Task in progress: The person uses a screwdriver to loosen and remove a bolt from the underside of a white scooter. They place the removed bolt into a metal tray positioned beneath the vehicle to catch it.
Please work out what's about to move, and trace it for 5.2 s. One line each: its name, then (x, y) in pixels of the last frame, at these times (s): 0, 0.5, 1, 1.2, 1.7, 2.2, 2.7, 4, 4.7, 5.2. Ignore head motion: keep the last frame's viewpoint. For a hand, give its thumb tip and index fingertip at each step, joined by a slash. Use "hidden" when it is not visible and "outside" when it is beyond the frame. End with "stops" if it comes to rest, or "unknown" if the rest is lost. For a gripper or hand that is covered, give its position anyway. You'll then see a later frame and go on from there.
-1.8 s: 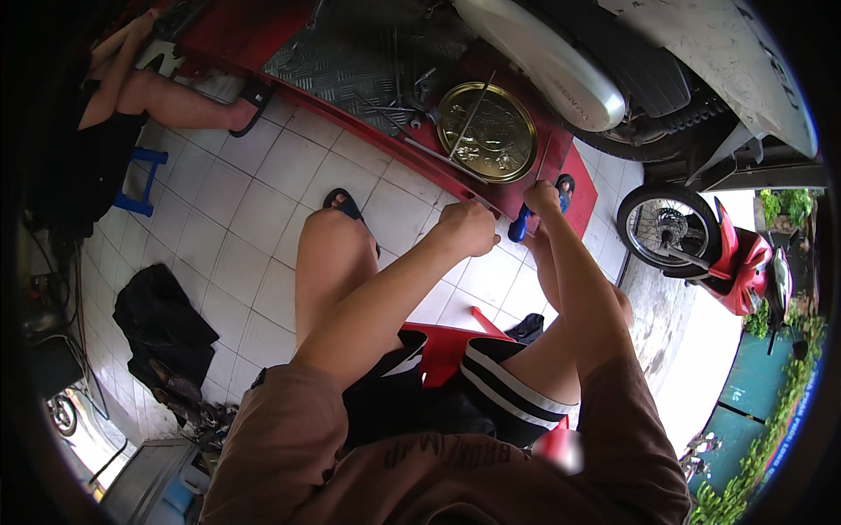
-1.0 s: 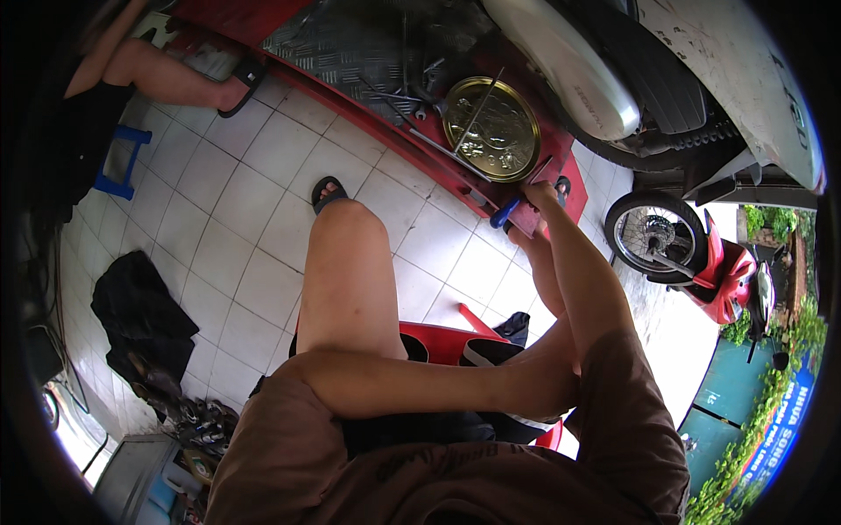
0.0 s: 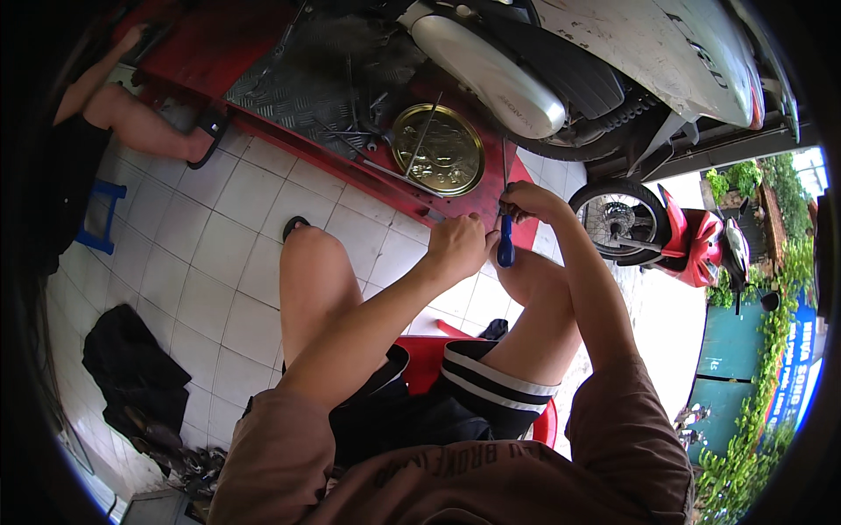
blue-handled screwdriver: (506, 220) (499, 208) (504, 211) (515, 213) (539, 190) (546, 188) (542, 196) (559, 183) (583, 188) (581, 188)
left hand: (499, 236)/(473, 236) (503, 250)/(482, 248) (515, 255)/(495, 251) (517, 258)/(498, 248) (519, 239)/(509, 230) (529, 241)/(520, 227) (527, 243)/(516, 234) (530, 202)/(532, 227) (566, 204)/(573, 235) (562, 203)/(566, 239)
right hand: (502, 196)/(503, 208) (494, 190)/(496, 200) (501, 198)/(501, 207) (511, 197)/(515, 209) (548, 175)/(545, 187) (550, 175)/(548, 187) (548, 174)/(548, 187) (560, 184)/(546, 177) (576, 185)/(558, 180) (577, 183)/(560, 183)

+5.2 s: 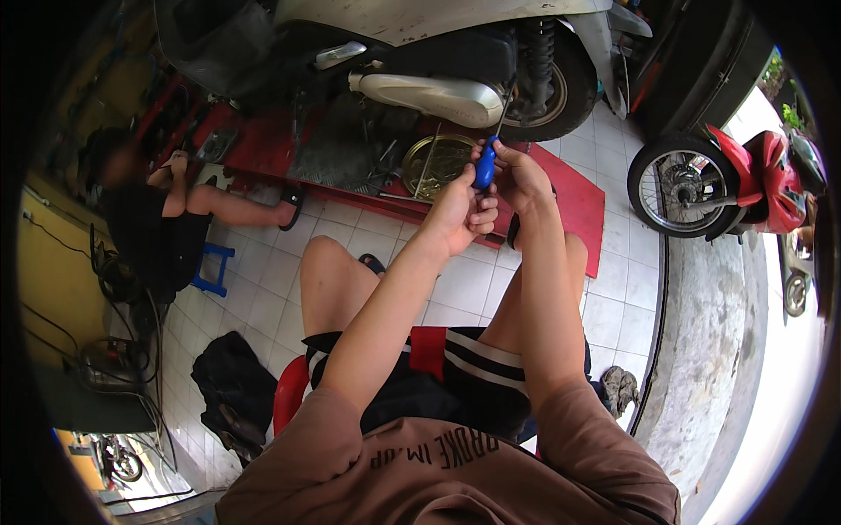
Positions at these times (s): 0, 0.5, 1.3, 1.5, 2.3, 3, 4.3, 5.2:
left hand: (471, 160)/(490, 189) (469, 168)/(482, 192) (479, 176)/(478, 189) (473, 172)/(485, 191) (478, 178)/(476, 187) (464, 173)/(475, 190) (480, 181)/(481, 193) (471, 190)/(490, 201)
right hand: (493, 138)/(482, 146) (490, 145)/(477, 148) (482, 144)/(479, 155) (484, 147)/(477, 153) (480, 151)/(477, 156) (480, 152)/(481, 161) (513, 89)/(510, 87) (513, 84)/(515, 85)

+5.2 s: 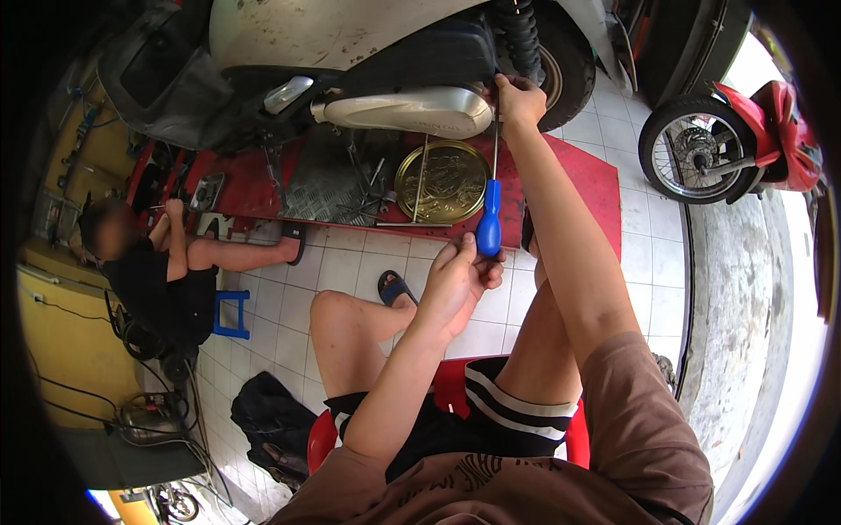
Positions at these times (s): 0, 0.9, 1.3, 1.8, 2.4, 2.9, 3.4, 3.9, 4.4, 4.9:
blue-handled screwdriver: (494, 180) (505, 178) (497, 180) (497, 182) (495, 185) (504, 190) (499, 191) (500, 189) (449, 235) (450, 257)
small metal bolt: (498, 76) (507, 76) (506, 74) (502, 78) (505, 78) (513, 75) (506, 77) (508, 76) (479, 178) (457, 191)
left hand: (467, 230)/(492, 237) (505, 229)/(523, 234) (480, 227)/(500, 233) (485, 230)/(505, 234) (490, 230)/(505, 236) (484, 238)/(512, 242) (479, 239)/(504, 245) (477, 237)/(504, 244) (430, 260)/(447, 268) (454, 297)/(454, 291)
right hand: (497, 78)/(500, 79) (512, 73)/(510, 76) (504, 74)/(501, 76) (503, 75)/(505, 76) (502, 73)/(506, 78) (508, 69)/(508, 75) (504, 74)/(502, 78) (506, 73)/(502, 76) (473, 168)/(477, 169) (454, 178)/(455, 179)

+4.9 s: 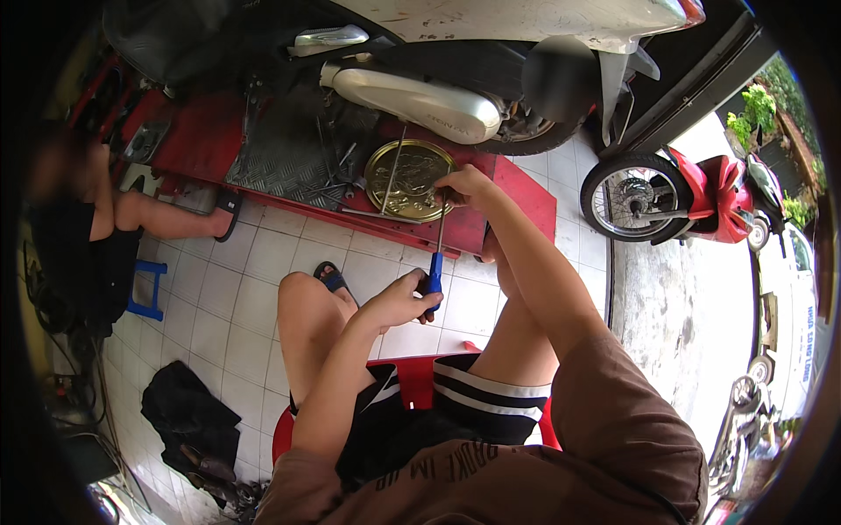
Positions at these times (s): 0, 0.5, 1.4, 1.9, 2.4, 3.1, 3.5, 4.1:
blue-handled screwdriver: (438, 253) (514, 138) (508, 135) (526, 116) (526, 121) (522, 122) (520, 122) (530, 122)
left hand: (439, 293)/(435, 288) (520, 200)/(497, 186) (510, 198)/(491, 186) (522, 163)/(494, 184) (523, 174)/(479, 173) (518, 177)/(486, 176) (520, 175)/(479, 178) (533, 170)/(497, 190)
right hand: (438, 178)/(438, 180) (511, 108)/(494, 123) (499, 109)/(485, 124) (529, 110)/(503, 109) (521, 117)/(494, 113) (522, 120)/(498, 120) (521, 118)/(493, 117) (526, 121)/(509, 128)

